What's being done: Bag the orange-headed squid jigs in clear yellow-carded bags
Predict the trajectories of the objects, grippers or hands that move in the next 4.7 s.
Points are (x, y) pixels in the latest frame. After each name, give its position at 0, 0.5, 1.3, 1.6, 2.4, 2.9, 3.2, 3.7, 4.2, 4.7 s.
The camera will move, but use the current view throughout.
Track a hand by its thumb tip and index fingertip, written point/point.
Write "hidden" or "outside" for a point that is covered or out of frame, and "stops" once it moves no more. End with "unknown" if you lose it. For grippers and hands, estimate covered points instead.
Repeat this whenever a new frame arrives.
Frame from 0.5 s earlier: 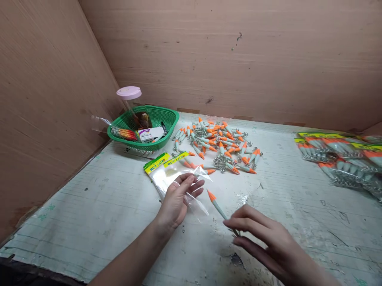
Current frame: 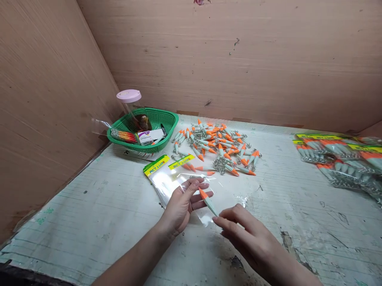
clear bag with yellow header card: (193, 187) (196, 192) (182, 183) (172, 181) (176, 181) (180, 181) (184, 182) (189, 185) (194, 188) (194, 188)
orange-headed squid jig: (209, 203) (205, 192) (181, 179) (166, 173) (173, 177) (178, 178) (180, 179) (186, 183) (191, 188) (193, 189)
orange-headed squid jig: hidden hidden hidden (202, 175) (227, 194) (229, 198) (228, 201) (212, 211) (199, 185) (197, 183)
left hand: (201, 180)/(201, 181) (198, 181)/(206, 178) (178, 173)/(186, 165) (164, 166)/(171, 156) (173, 169)/(180, 162) (181, 172)/(187, 166) (184, 172)/(190, 168) (189, 174)/(193, 169) (197, 184)/(196, 171) (194, 182)/(202, 175)
right hand: (227, 230)/(213, 220) (232, 215)/(217, 206) (232, 176)/(229, 178) (208, 174)/(205, 178) (240, 203)/(221, 195) (242, 207)/(234, 202) (246, 212)/(234, 214) (227, 231)/(217, 230) (222, 207)/(213, 196) (223, 208)/(210, 200)

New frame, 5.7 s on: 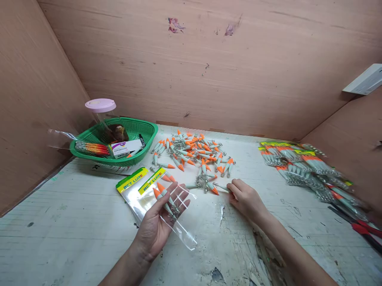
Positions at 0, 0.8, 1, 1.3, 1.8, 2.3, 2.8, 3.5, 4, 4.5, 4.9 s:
clear bag with yellow header card: (167, 202) (163, 198) (166, 200) (168, 201) (176, 205) (175, 207) (161, 202) (154, 196) (161, 200) (168, 205) (168, 203)
orange-headed squid jig: (164, 202) (160, 200) (163, 200) (164, 201) (171, 208) (174, 213) (158, 205) (151, 198) (157, 202) (164, 206) (165, 206)
orange-headed squid jig: (168, 196) (163, 194) (167, 195) (168, 196) (176, 202) (176, 205) (161, 199) (154, 192) (161, 196) (168, 200) (168, 200)
orange-headed squid jig: (222, 188) (211, 211) (208, 208) (222, 213) (187, 202) (180, 199) (164, 192) (157, 187) (162, 189) (170, 194) (171, 194)
orange-headed squid jig: hidden hidden hidden hidden hidden hidden hidden (235, 165) (234, 213) (221, 211) (235, 228)
left hand: (170, 193)/(174, 183) (166, 192)/(172, 182) (167, 192)/(173, 182) (168, 190)/(173, 182) (177, 197)/(182, 188) (180, 201)/(183, 189) (162, 191)/(166, 179) (155, 187)/(159, 175) (162, 191)/(167, 178) (170, 194)/(175, 184) (170, 193)/(175, 184)
right hand: (234, 189)/(229, 191) (225, 225)/(218, 216) (212, 231)/(206, 224) (234, 249)/(221, 237) (205, 229)/(194, 222) (203, 228)/(191, 226) (209, 190)/(206, 194) (241, 162)/(239, 167) (232, 205)/(241, 208) (234, 234)/(225, 227) (270, 255)/(249, 236)

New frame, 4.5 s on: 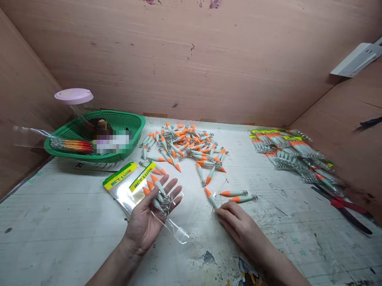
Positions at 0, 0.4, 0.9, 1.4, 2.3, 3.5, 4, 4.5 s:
clear bag with yellow header card: (158, 199) (158, 197) (158, 198) (168, 202) (169, 205) (165, 201) stops
orange-headed squid jig: (154, 200) (154, 200) (155, 200) (164, 206) (167, 211) (160, 203) (162, 205) (164, 206)
orange-headed squid jig: (158, 194) (158, 193) (158, 194) (168, 200) (171, 204) (164, 198) (165, 198) (167, 199)
orange-headed squid jig: (161, 188) (161, 188) (161, 188) (171, 194) (174, 197) (167, 192) (168, 192) (170, 193)
orange-headed squid jig: (212, 200) (223, 215) (196, 227) (178, 195) (178, 192) (170, 187) (171, 186) (173, 187)
orange-headed squid jig: (242, 199) (242, 199) (242, 199) (242, 199) (242, 199) (227, 209) (204, 222) (197, 212)
left hand: (159, 188)/(165, 177) (159, 187)/(165, 177) (159, 187)/(165, 177) (169, 193)/(173, 182) (172, 197)/(172, 185) (165, 190)/(169, 178) (166, 191)/(170, 181) (168, 192)/(172, 183)
right hand: (225, 220)/(215, 215) (255, 238)/(236, 222) (223, 257)/(210, 246) (205, 215)/(192, 206) (207, 210)/(200, 207) (244, 237)/(231, 229) (233, 252)/(222, 240) unknown

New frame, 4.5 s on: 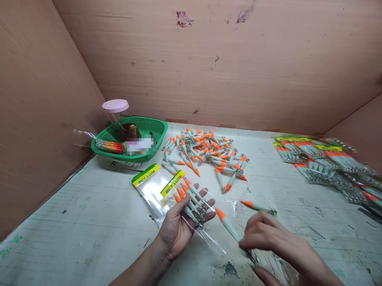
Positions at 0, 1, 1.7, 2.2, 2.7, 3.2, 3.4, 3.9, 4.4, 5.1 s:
clear bag with yellow header card: (189, 203) (194, 204) (202, 212) (206, 218) (207, 217) (205, 215) (206, 214) (207, 211) (209, 211) (212, 212)
orange-headed squid jig: (186, 207) (189, 213) (196, 222) hidden hidden hidden hidden hidden hidden (201, 211)
orange-headed squid jig: (189, 202) (194, 208) (201, 217) hidden hidden hidden hidden hidden hidden (207, 211)
orange-headed squid jig: (192, 196) (197, 202) (206, 212) hidden hidden hidden hidden hidden hidden (212, 212)
orange-headed squid jig: (195, 191) (201, 198) (210, 208) hidden hidden hidden hidden hidden hidden (217, 212)
orange-headed squid jig: (224, 216) (211, 199) (215, 205) hidden hidden hidden hidden hidden hidden (222, 213)
left hand: (190, 195)/(193, 186) (197, 199)/(203, 191) (207, 209)/(220, 211) (209, 249)/(211, 212) (205, 246)/(209, 223) (198, 250)/(195, 227) (196, 252)/(197, 231) (191, 243)/(208, 215) (194, 237)/(208, 214) (197, 242)/(192, 220)

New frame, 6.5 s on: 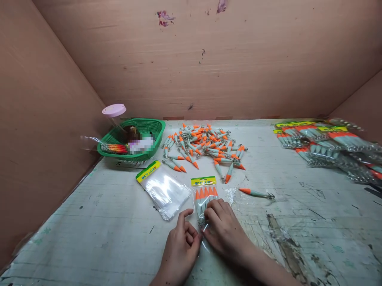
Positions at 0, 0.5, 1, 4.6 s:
small white and purple cardboard box: (140, 145) (140, 145) (140, 145) (132, 133)
left hand: (199, 233)/(193, 214) (187, 230)/(200, 215) (198, 232)/(200, 241) (126, 126)/(132, 139)
right hand: (209, 226)/(204, 222) (207, 218)/(208, 218) (235, 247)/(218, 238) (267, 192)/(262, 191)

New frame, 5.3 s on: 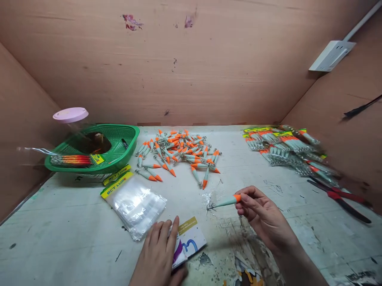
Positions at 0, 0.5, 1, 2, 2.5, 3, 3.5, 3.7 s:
orange-headed squid jig: (226, 202) (200, 223) (189, 242) stops
orange-headed squid jig: (206, 178) (206, 178) (205, 179) (194, 217) (188, 232) stops
orange-headed squid jig: (196, 176) (196, 176) (196, 176) (196, 176) (196, 176) (196, 192) (209, 193) (201, 222)
small white and purple cardboard box: (186, 242) (190, 229) (188, 234) (186, 230) (189, 232) (188, 233) (189, 233) (189, 235)
left hand: (176, 260)/(179, 221) (186, 253)/(182, 211) (182, 251)/(183, 213) (182, 249)/(181, 210) (184, 251)/(183, 212) (182, 251)/(183, 212) (186, 262)/(183, 211) (187, 263)/(185, 214)
right hand: (241, 196)/(240, 198) (211, 215)/(214, 225) (208, 182)/(203, 183) (207, 215)/(203, 223) (200, 182)/(199, 185) (199, 191)/(193, 194) (217, 202)/(215, 204) (215, 220)/(210, 227)

